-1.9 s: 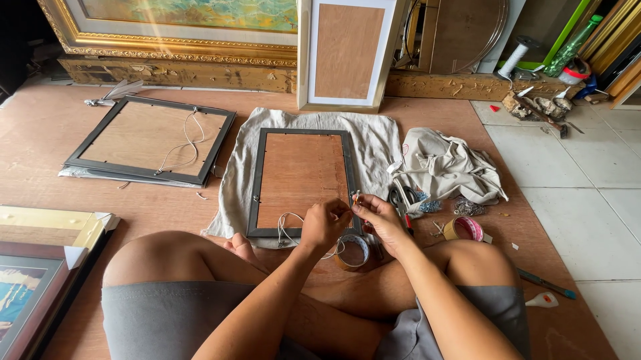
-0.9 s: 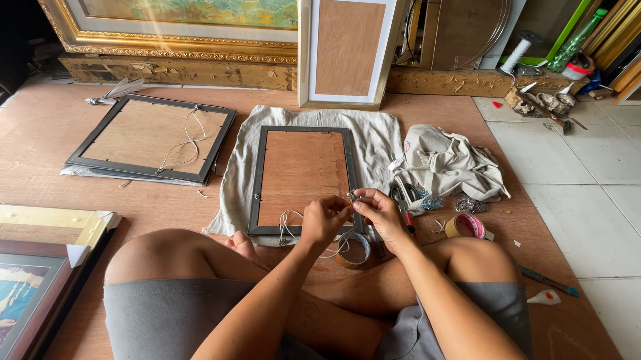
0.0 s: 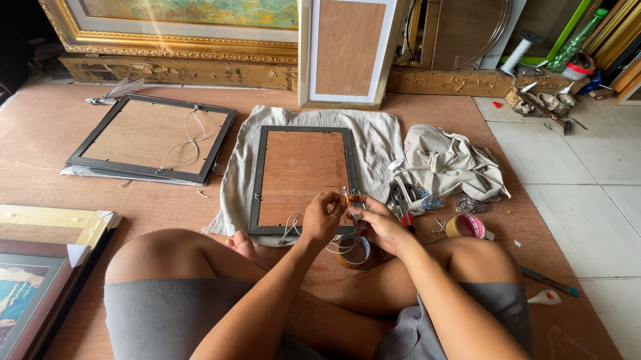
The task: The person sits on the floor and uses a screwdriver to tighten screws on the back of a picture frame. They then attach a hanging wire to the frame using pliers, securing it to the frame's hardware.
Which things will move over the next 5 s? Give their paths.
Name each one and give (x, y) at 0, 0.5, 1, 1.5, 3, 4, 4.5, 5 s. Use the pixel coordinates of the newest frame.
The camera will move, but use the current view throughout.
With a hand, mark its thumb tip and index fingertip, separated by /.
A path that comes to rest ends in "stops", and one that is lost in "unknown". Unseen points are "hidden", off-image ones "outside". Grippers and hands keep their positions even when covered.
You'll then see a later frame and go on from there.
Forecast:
left hand: (343, 203)/(344, 203) (346, 205)/(346, 209) (348, 212)/(347, 213) (346, 207)/(347, 210) (354, 205)/(347, 218) (350, 207)/(351, 213) (341, 210)/(342, 208) (341, 211)/(341, 208)
right hand: (350, 208)/(349, 198) (345, 205)/(345, 201) (351, 205)/(350, 203) (354, 201)/(350, 201) (353, 212)/(363, 201) (414, 195)/(410, 197) (428, 191)/(440, 177) (397, 197)/(409, 195)

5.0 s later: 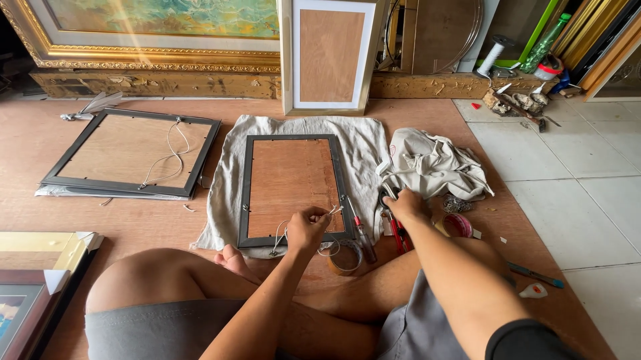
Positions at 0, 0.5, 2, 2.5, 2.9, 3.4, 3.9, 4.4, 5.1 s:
white hanging cord: (327, 216) (321, 209) (324, 202) (324, 203) (322, 203) (323, 207) (323, 206) (327, 220) (328, 212)
black-handled scissors: (391, 194) (388, 187) (348, 221) (347, 222) (345, 223) (345, 227) (345, 226) (379, 208) (374, 215)
left hand: (329, 218)/(330, 214) (322, 212)/(323, 210) (329, 205)/(330, 207) (328, 208)/(329, 209) (325, 209)/(327, 210) (325, 211)/(326, 211) (326, 211)/(327, 211) (326, 217)/(327, 200) (323, 194)/(327, 202)
right hand: (384, 200)/(396, 197) (389, 205)/(391, 202) (344, 238)/(361, 238) (342, 238)/(360, 243) (339, 241)/(360, 244) (339, 243)/(358, 245) (338, 241)/(357, 243) (372, 217)/(378, 222) (369, 218)/(392, 206)

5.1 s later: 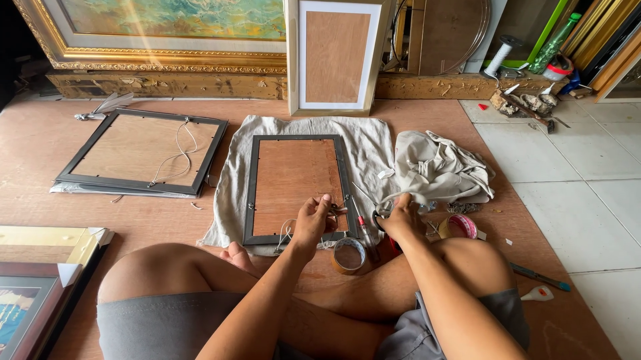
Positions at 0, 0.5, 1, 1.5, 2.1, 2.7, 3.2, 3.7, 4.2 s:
white hanging cord: (334, 212) (336, 204) (345, 212) (344, 221) (349, 213) (347, 213) (348, 217) (347, 229) (347, 234)
black-handled scissors: (380, 215) (376, 227) (404, 222) stops
left hand: (329, 194)/(332, 202) (340, 205)/(334, 200) (347, 215)/(343, 210) (344, 214)/(343, 210) (352, 221)/(348, 212) (350, 221)/(347, 210) (345, 219)/(340, 203) (340, 218)/(342, 220) (342, 224)/(343, 224)
right hand: (374, 218)/(397, 206) (372, 234)/(377, 221) (348, 214)/(345, 210) (350, 215)/(354, 204) (352, 217)/(354, 209) (353, 215)/(353, 211) (352, 217)/(347, 206) (346, 219)/(347, 214) (350, 225)/(352, 220)

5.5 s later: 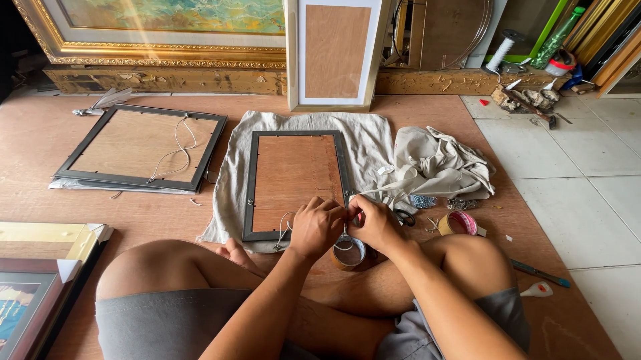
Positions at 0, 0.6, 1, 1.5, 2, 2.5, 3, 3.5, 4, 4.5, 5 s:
white hanging cord: (345, 234) (345, 230) (346, 227) (343, 228) (347, 225) (346, 223) (343, 226) (344, 228) (339, 211) stops
left hand: (340, 220)/(341, 223) (343, 220)/(344, 220) (343, 216)/(342, 216) (337, 215)/(337, 215) (344, 214)/(343, 214) (340, 215)/(336, 213) (332, 218)/(334, 217) (336, 221)/(336, 220) (330, 219)/(328, 216) (335, 208)/(331, 214) (348, 208)/(346, 214)
right hand: (345, 222)/(350, 215) (347, 221)/(359, 217) (351, 215)/(352, 209) (343, 216)/(344, 211) (352, 207)/(348, 209) (344, 209)/(343, 207) (339, 219)/(339, 215) (348, 211)/(346, 210) (371, 203)/(373, 194) (348, 205)/(348, 211) (345, 209)/(340, 206)

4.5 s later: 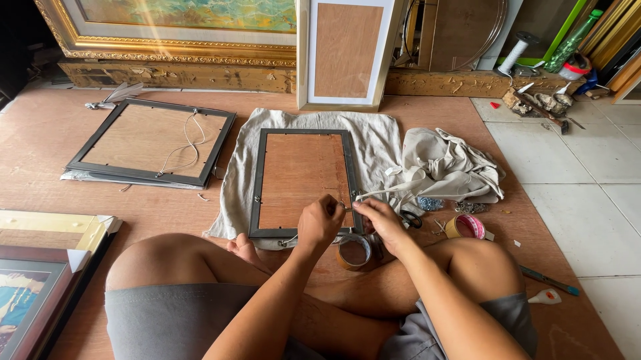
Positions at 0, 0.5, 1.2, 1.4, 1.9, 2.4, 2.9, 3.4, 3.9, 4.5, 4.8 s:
left hand: (342, 208)/(338, 213) (355, 207)/(353, 214) (335, 204)/(335, 200) (329, 204)/(330, 200) (343, 210)/(347, 206) (345, 213)/(345, 207) (340, 211)/(344, 209) (342, 215)/(346, 214) (344, 216)/(346, 217) (326, 206)/(327, 202) (337, 206)/(339, 203)
right hand: (355, 205)/(355, 211) (352, 209)/(347, 205) (351, 203)/(350, 204) (357, 200)/(354, 211) (359, 199)/(352, 191) (353, 208)/(352, 206) (352, 207)/(348, 198) (348, 217)/(351, 205) (353, 216)/(347, 215) (395, 195)/(392, 191) (354, 205)/(343, 193)

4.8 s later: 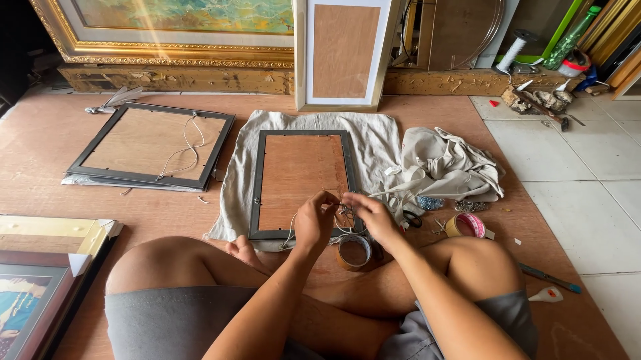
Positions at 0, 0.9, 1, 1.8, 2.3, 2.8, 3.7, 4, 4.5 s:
white hanging cord: (342, 215) (345, 218) (346, 218) (346, 218) (342, 197) (339, 206) (343, 190) (345, 200) (385, 198)
left hand: (335, 208)/(337, 205) (341, 209)/(345, 205) (340, 208)/(343, 204) (340, 210)/(341, 209) (310, 201)/(312, 201) (334, 196)/(337, 196) (272, 195)/(272, 193) (251, 203)/(251, 201) (319, 232)/(322, 225)
right hand: (352, 206)/(341, 194) (350, 213)/(344, 192) (348, 213)/(343, 193) (344, 212)/(349, 208) (400, 189)/(395, 193) (340, 220)/(341, 190) (469, 188)/(464, 184) (502, 204)/(499, 196) (418, 184)/(418, 173)

